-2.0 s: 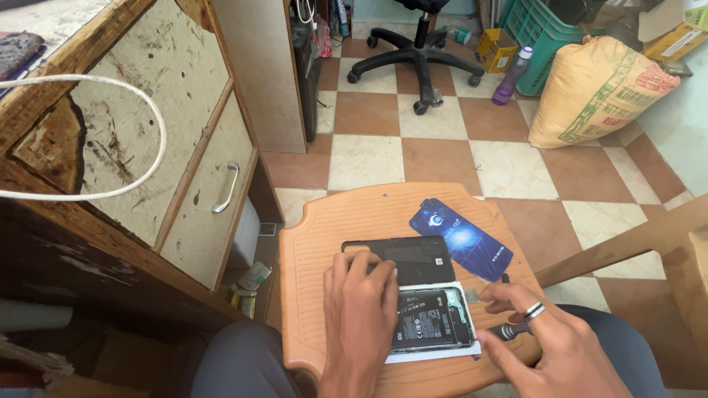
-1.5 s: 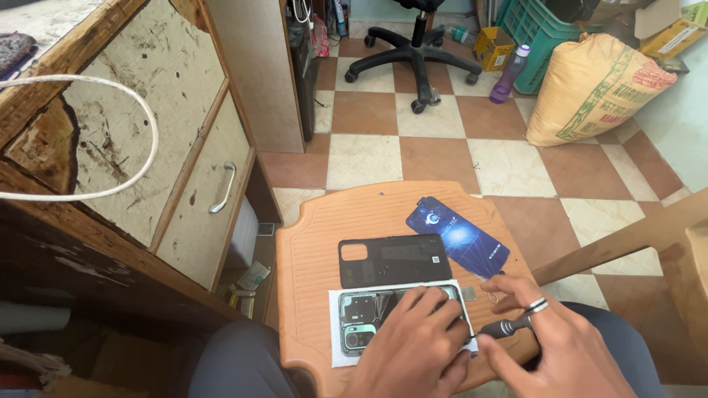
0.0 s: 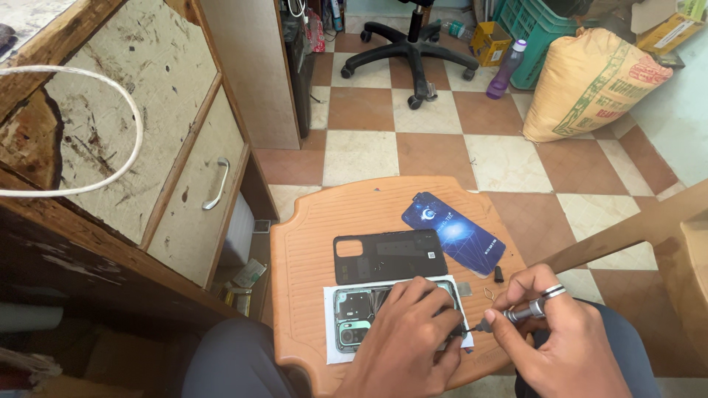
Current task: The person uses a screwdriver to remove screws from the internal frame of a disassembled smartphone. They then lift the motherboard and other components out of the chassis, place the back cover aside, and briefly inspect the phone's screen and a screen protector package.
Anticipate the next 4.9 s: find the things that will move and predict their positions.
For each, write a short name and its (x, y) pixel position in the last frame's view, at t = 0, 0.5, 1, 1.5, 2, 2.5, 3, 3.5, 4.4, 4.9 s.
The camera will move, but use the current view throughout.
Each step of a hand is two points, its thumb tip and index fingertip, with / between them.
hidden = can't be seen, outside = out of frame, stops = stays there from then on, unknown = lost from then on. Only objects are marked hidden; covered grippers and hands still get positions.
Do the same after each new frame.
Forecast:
silver precision screwdriver: (517, 316) (507, 318) (503, 323) (489, 331) (486, 329) (489, 328) (496, 325) (494, 330) (496, 325) (513, 304)
left hand: (457, 346)/(457, 330) (393, 269)/(394, 256) (379, 266)/(381, 251) (350, 278)/(360, 247) (350, 278)/(358, 247) (349, 275)/(358, 249) (350, 276)/(358, 250) (350, 276)/(357, 250) (349, 275)/(356, 249) (406, 297)/(405, 268)
right hand: (493, 318)/(516, 305) (485, 320)/(503, 304) (476, 325)/(489, 303) (466, 336)/(479, 298) (485, 353)/(473, 299) (494, 349)/(475, 303) (477, 334)/(486, 302) (477, 344)/(484, 312) (477, 341)/(487, 295) (497, 307)/(517, 298)

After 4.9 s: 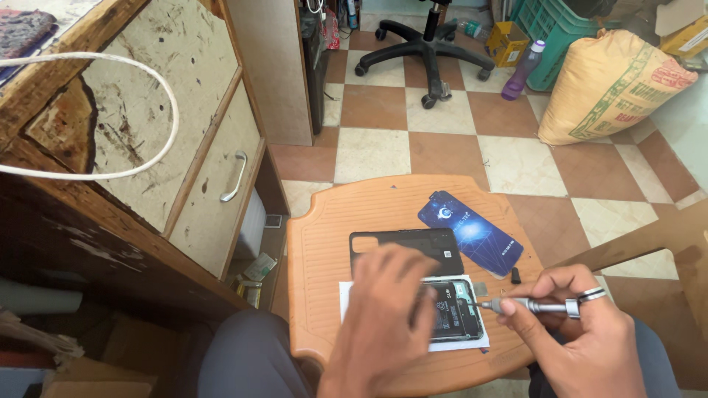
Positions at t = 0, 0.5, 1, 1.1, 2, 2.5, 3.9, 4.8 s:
silver precision screwdriver: (533, 305) (536, 295) (532, 293) (529, 293) (428, 265) (402, 268) (408, 266) (434, 248)
left hand: (426, 294)/(427, 265) (414, 284)/(425, 260) (381, 258)/(390, 238) (364, 258)/(374, 239) (388, 317)/(376, 262) (391, 320)/(376, 263) (367, 285)/(371, 282) (392, 269)/(390, 261)
right hand: (516, 308)/(537, 300) (519, 297)/(547, 290) (520, 293)/(548, 284) (514, 292)/(548, 277) (404, 266)/(423, 245) (381, 274)/(386, 253) (409, 282)/(404, 250) (418, 251)/(442, 241)

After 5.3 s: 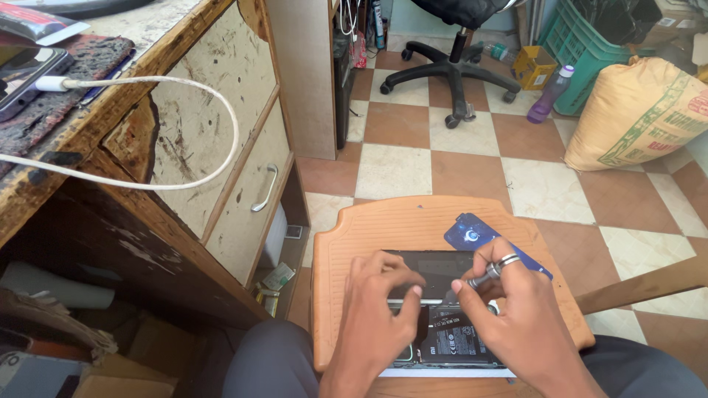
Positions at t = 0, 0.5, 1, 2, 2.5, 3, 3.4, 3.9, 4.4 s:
silver precision screwdriver: (469, 285) (457, 296) (440, 318) (431, 313) (439, 314) (429, 317) (445, 309) (441, 313) (459, 306)
left hand: (414, 294)/(421, 289) (397, 329)/(396, 314) (395, 331)/(399, 315) (396, 329)/(399, 317) (396, 333)/(403, 318) (395, 330)/(401, 315) (399, 332)/(407, 317) (392, 330)/(415, 316) (405, 339)/(414, 321)
right hand: (456, 283)/(479, 277) (426, 304)/(452, 289) (419, 326)/(433, 311) (418, 325)/(431, 317) (417, 324)/(429, 304) (415, 330)/(424, 316) (447, 329)/(440, 302) (423, 326)/(427, 300) (440, 315)/(464, 300)

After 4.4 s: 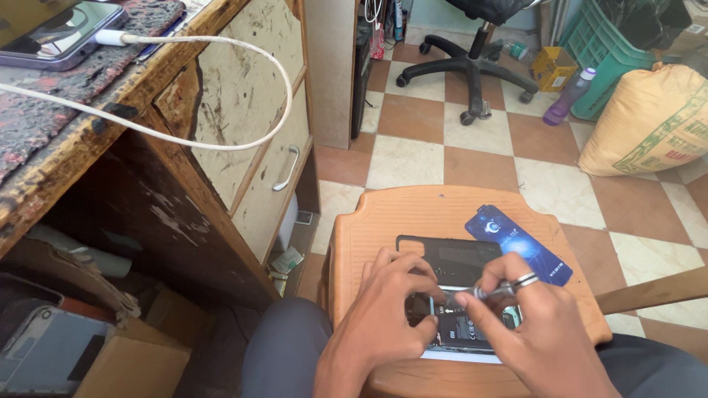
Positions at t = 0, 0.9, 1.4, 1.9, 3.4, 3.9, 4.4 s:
silver precision screwdriver: (483, 293) (490, 289) (521, 277) (496, 276) (441, 270) (452, 273) (455, 273)
left hand: (427, 323)/(437, 306) (432, 304)/(436, 297) (430, 272)/(438, 258) (441, 321)/(436, 256) (433, 322)/(416, 291) (443, 329)/(421, 291) (444, 329)/(421, 293)
right hand: (463, 301)/(488, 287) (471, 291)/(497, 284) (496, 274)/(526, 272) (477, 279)/(505, 269) (423, 290)/(442, 262) (444, 288)/(452, 265) (435, 282)/(453, 267)

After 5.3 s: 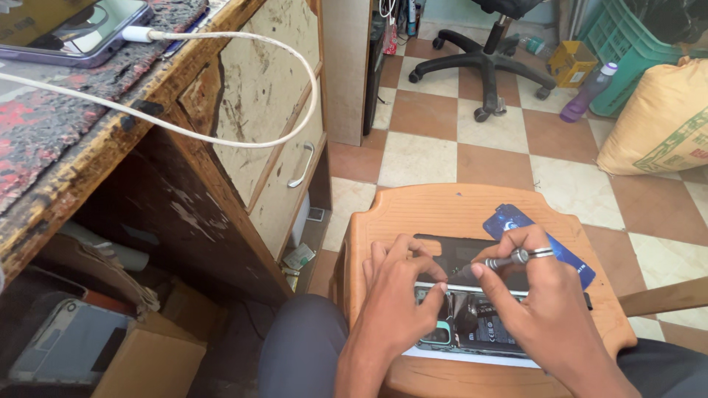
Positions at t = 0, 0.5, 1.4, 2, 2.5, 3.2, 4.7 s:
silver precision screwdriver: (498, 262) (492, 268) (507, 262) (465, 277) (430, 281) (447, 280) (473, 273)
left hand: (436, 294)/(439, 286) (413, 291)/(435, 286) (426, 271)/(441, 262) (410, 294)/(421, 272) (416, 296)/(417, 271) (416, 302)/(418, 279) (406, 301)/(423, 287)
right hand: (478, 269)/(503, 253) (472, 273)/(494, 260) (484, 264)/(512, 252) (446, 281)/(468, 269) (438, 299)/(429, 270) (458, 304)/(451, 273) (453, 281)/(474, 262)

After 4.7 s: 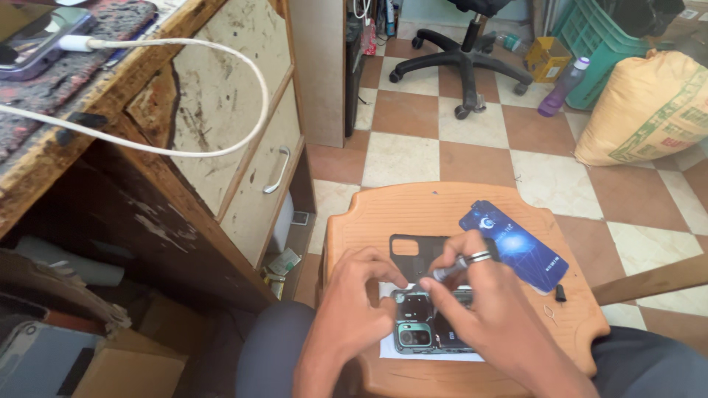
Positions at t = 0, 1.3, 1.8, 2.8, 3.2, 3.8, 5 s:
silver precision screwdriver: (446, 272) (485, 274) (434, 300) (411, 299) (415, 301) (422, 301) (477, 264)
left hand: (383, 303)/(399, 288) (410, 307)/(410, 275) (401, 372)/(407, 292) (398, 367)/(403, 290) (399, 366)/(406, 279) (397, 343)/(406, 287) (409, 284)/(414, 278)
right hand: (426, 281)/(446, 260) (471, 282)/(496, 264) (417, 314)/(432, 291) (405, 323)/(405, 293) (422, 328)/(409, 291) (422, 321)/(415, 295) (464, 273)/(490, 261)

